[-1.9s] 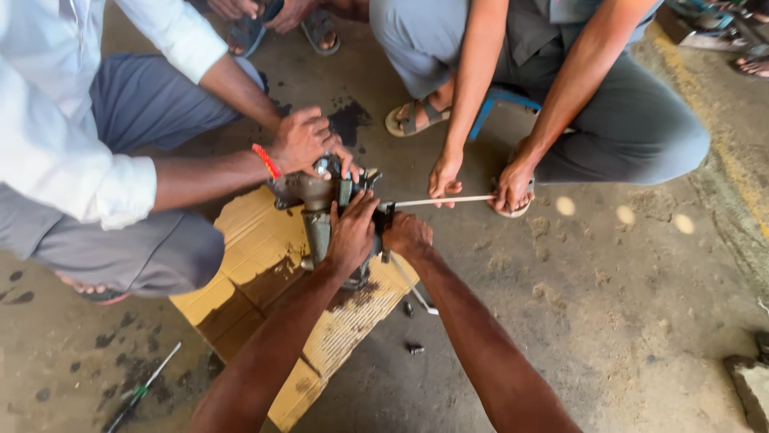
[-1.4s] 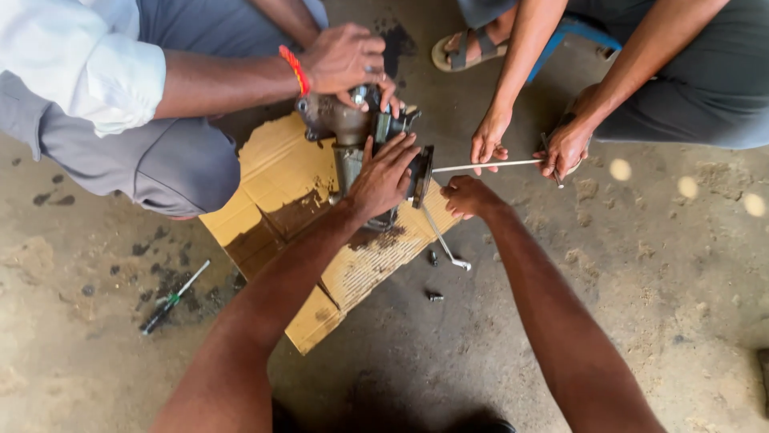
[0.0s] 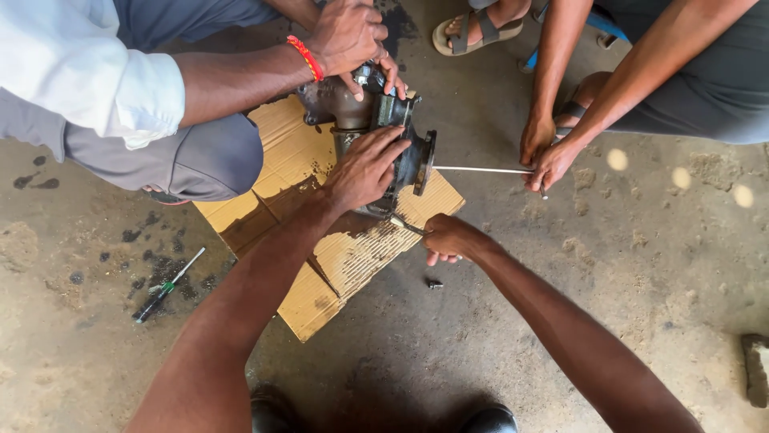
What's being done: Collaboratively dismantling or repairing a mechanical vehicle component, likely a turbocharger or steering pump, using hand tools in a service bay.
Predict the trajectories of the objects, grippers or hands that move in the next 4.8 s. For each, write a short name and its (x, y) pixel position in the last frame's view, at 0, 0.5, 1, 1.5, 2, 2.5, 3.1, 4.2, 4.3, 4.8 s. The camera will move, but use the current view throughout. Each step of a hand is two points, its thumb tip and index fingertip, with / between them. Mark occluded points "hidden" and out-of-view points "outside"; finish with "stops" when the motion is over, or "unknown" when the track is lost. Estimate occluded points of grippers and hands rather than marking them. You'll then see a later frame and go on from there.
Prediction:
L-shaped metal socket wrench: (416, 230) (397, 211) (397, 204) (400, 204) (395, 204) (395, 192) hidden hidden hidden (423, 215)
left hand: (389, 170)/(404, 139) (385, 167)/(393, 143) (386, 178)/(393, 138) (387, 179)/(395, 137) (397, 174)/(396, 140) (402, 171)/(397, 136) (401, 177)/(404, 141) (386, 169)/(391, 132) (382, 172)/(391, 134) (382, 177)/(375, 143)
right hand: (427, 241)/(430, 248) (423, 208)/(424, 196) (413, 198)/(422, 194) (403, 198)/(412, 198) (397, 191)/(408, 195) (397, 190)/(403, 188) (398, 183)/(406, 187) (417, 203)/(409, 193) (421, 206)/(415, 198) (422, 207)/(434, 203)

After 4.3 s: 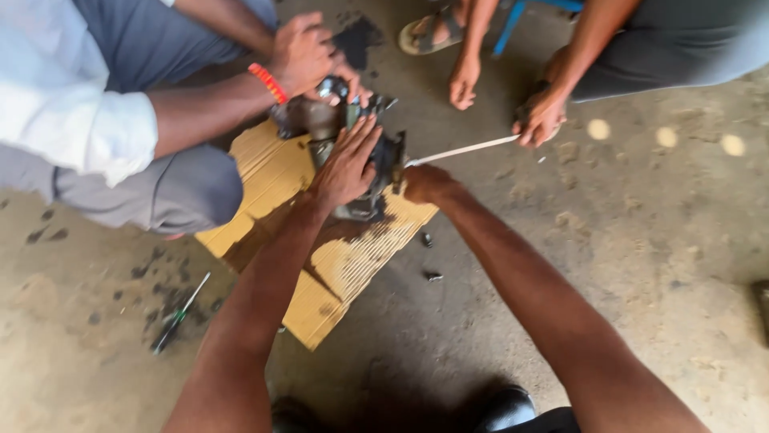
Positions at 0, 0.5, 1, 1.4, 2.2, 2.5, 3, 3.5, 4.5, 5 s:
L-shaped metal socket wrench: hidden (385, 209) (339, 208) (348, 192) (425, 186) (428, 232) stops
round metal flange of the pump assembly: (399, 162) (399, 162) (399, 162) (399, 162) (399, 162) (399, 162) (394, 154) (372, 106) (386, 134) (387, 145)
left hand: (373, 165)/(378, 127) (374, 169)/(363, 138) (374, 161)/(347, 143) (379, 157)/(353, 142) (384, 145)/(366, 137) (381, 133)/(375, 128) (384, 141)/(391, 111) stops
right hand: (417, 195)/(411, 188) (418, 195)/(429, 190) (406, 189)/(412, 190) (412, 171)/(413, 170) (451, 202)/(453, 193) (428, 157)/(434, 160) (401, 148)/(399, 139) (409, 140)/(407, 126) (413, 164)/(401, 140) (421, 202)/(406, 177)

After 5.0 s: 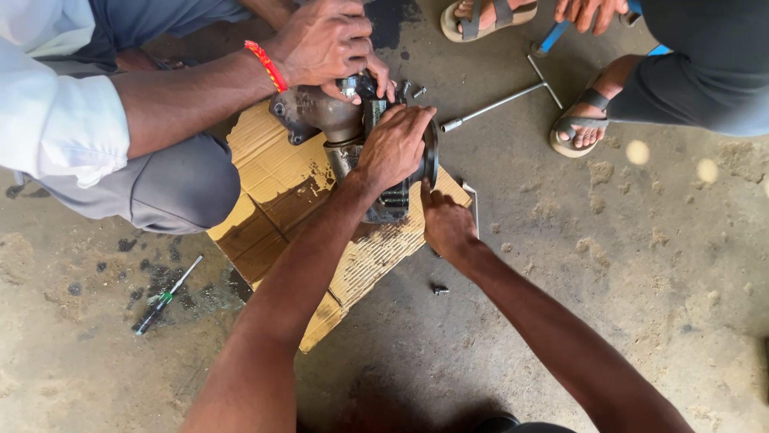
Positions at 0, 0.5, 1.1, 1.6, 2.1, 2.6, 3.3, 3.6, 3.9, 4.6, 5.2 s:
left hand: (417, 138)/(428, 106) (407, 135)/(427, 95) (405, 129)/(424, 90) (402, 135)/(420, 103) (401, 126)/(414, 97) (405, 122)/(409, 97) (408, 124)/(414, 102) (410, 129)/(415, 103) stops
right hand: (441, 206)/(429, 177) (431, 145)/(428, 130) (423, 143)/(426, 132) (425, 181)/(428, 166) (434, 187)/(430, 185) (427, 161)/(424, 130) (417, 219)/(427, 185) (434, 184)/(438, 150) (427, 203)/(433, 162) (452, 146)/(443, 116) (453, 151)/(439, 107)

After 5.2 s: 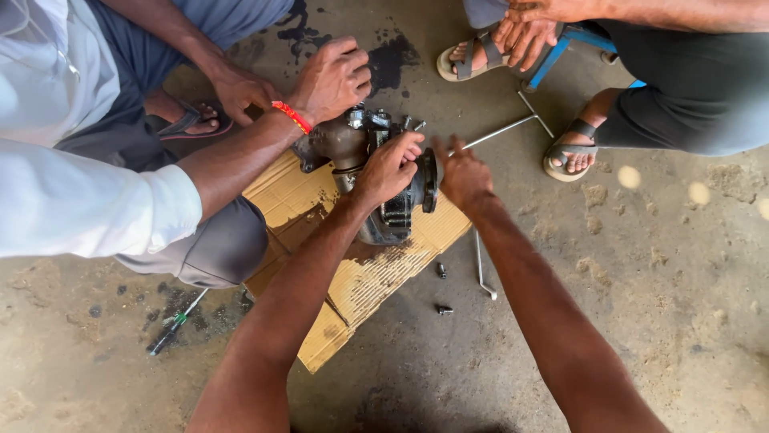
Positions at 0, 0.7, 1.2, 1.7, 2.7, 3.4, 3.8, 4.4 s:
left hand: (413, 163)/(421, 137) (412, 164)/(420, 132) (414, 169)/(421, 140) (414, 183)/(422, 156) (380, 147)/(369, 140) (407, 190)/(391, 168) (398, 188)/(387, 158) (398, 171)/(387, 172)
right hand: (454, 179)/(439, 138) (428, 176)/(424, 147) (435, 238)/(430, 199) (437, 211)/(432, 188) (428, 223)/(431, 181) (436, 195)/(431, 185) (418, 165)/(433, 170) (426, 194)/(434, 194)

